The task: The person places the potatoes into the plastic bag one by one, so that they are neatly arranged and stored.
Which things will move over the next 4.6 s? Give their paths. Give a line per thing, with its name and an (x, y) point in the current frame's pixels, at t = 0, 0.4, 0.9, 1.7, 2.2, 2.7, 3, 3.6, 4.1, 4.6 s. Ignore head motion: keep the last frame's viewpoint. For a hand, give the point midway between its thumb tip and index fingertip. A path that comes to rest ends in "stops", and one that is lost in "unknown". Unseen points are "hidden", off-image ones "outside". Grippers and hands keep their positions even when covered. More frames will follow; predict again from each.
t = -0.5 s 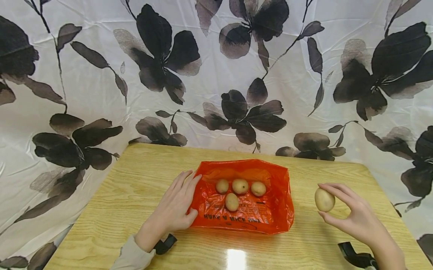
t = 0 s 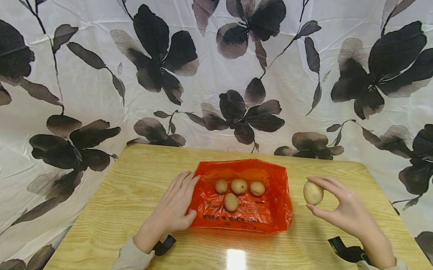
small light-brown potato: (313, 193) (302, 188) (289, 182) (266, 177) (256, 182) (250, 189) (247, 198) (247, 204) stops
right hand: (300, 193) (290, 188) (278, 182) (256, 178) (247, 182) (241, 189) (241, 197) (243, 203) (242, 204) (241, 200)

